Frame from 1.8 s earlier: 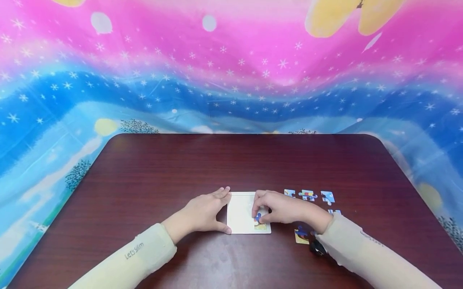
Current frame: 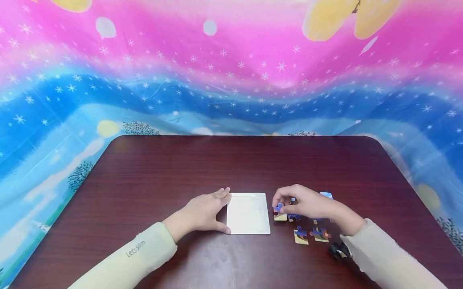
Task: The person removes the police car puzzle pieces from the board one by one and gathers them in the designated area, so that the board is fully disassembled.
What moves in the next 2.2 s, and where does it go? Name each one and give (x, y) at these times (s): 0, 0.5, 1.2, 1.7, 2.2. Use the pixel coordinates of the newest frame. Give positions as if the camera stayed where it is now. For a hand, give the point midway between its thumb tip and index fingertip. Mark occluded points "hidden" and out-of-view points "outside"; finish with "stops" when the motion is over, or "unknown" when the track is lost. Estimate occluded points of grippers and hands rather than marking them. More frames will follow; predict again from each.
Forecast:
blue and yellow corner puzzle piece: (280, 213) (298, 214) (321, 216) (339, 227) (346, 235)
right hand: (279, 211) (298, 211) (323, 212) (341, 223) (345, 230)

